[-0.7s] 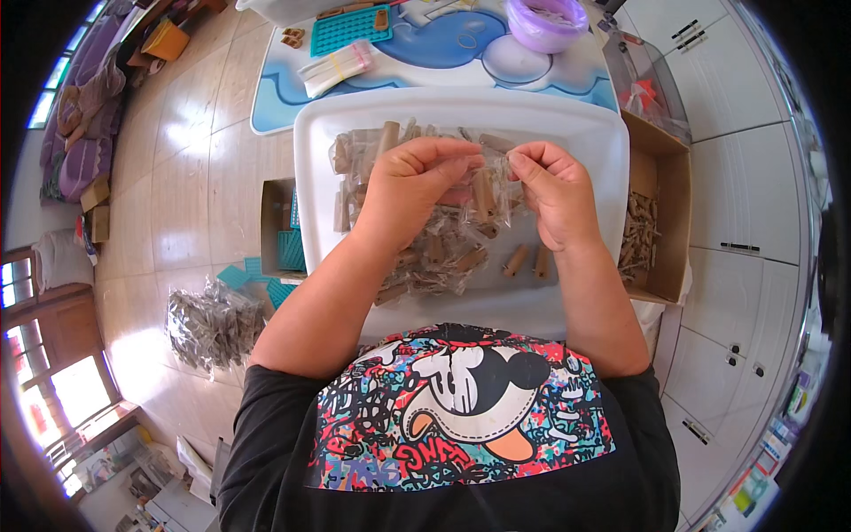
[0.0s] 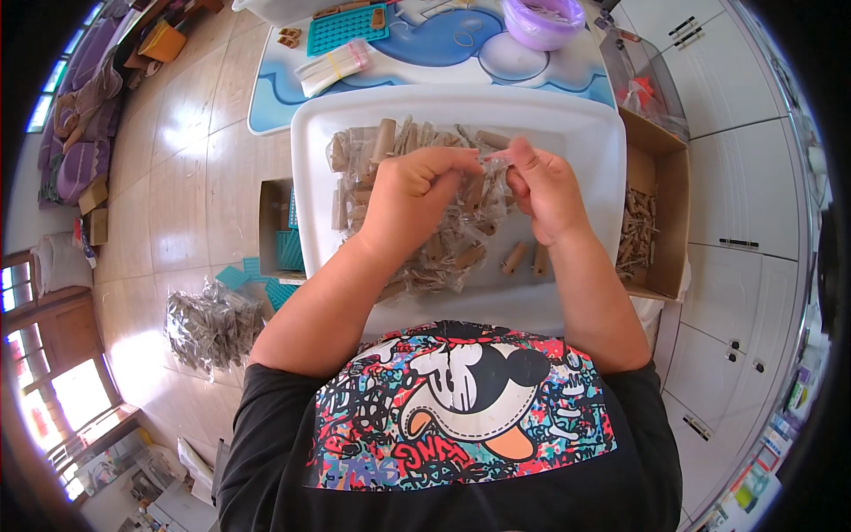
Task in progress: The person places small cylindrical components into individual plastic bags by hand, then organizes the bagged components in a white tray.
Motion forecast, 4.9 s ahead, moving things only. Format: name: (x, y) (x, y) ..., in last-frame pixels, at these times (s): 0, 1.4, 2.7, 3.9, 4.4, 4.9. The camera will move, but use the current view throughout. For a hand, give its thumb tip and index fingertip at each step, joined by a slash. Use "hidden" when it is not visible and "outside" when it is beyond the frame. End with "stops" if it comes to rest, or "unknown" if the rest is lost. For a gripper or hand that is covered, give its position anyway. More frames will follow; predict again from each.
clear bag containing a brown cylinder: (479, 190) (508, 192) (508, 192) (508, 192) (508, 192) hidden
brown cylindrical component: (540, 259) hidden (450, 155) (485, 152) (490, 140) (483, 141)
thin metal pin: hidden hidden (515, 127) (483, 138) (496, 131) (489, 133)
left hand: (457, 171)/(473, 162) (543, 264)/(525, 248) (467, 169)/(458, 153) (465, 146)/(474, 146) (410, 123)/(401, 93) (313, 76)/(298, 80)
right hand: (518, 135)/(497, 163) (635, 114)/(603, 111) (519, 131)/(519, 129) (498, 167)/(501, 150) (513, 149)/(514, 138) (505, 155)/(508, 138)

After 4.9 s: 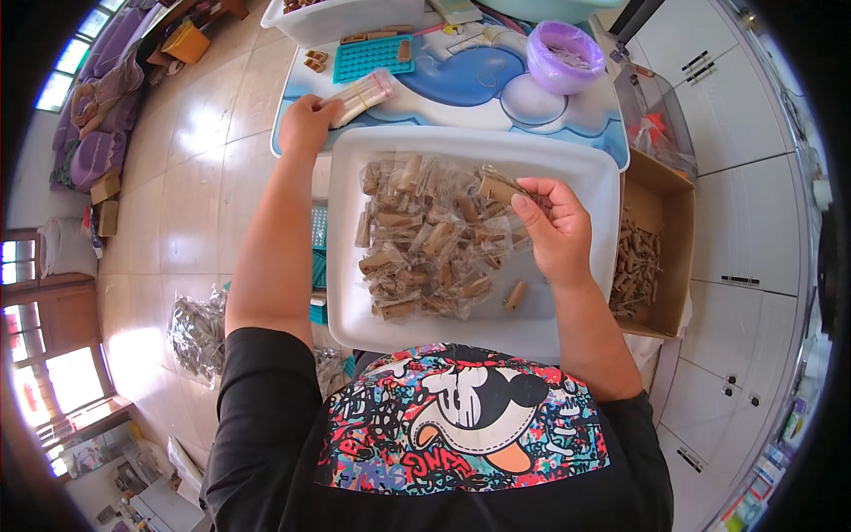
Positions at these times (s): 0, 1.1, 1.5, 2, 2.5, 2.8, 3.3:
brown cylindrical component: (499, 190) (489, 217) (484, 227) (472, 233) (472, 227) (483, 222) (478, 231)
thin metal pin: (503, 178) (485, 206) (477, 218) hidden hidden hidden hidden
small clear plastic bag: (348, 100) (445, 232) (473, 228) (474, 220) (474, 220) (483, 220) (480, 226)
left hand: (338, 105)/(323, 107) (442, 221)/(438, 212) (483, 245)/(482, 234) (486, 215)/(491, 211) (472, 195)/(481, 195) (474, 199)/(480, 190) (479, 212)/(466, 176)
right hand: (516, 200)/(519, 184) (509, 225)/(509, 202) (500, 236)/(496, 213) (494, 217)/(493, 198) (492, 213)/(490, 210) (500, 205)/(499, 202) (492, 215)/(495, 209)

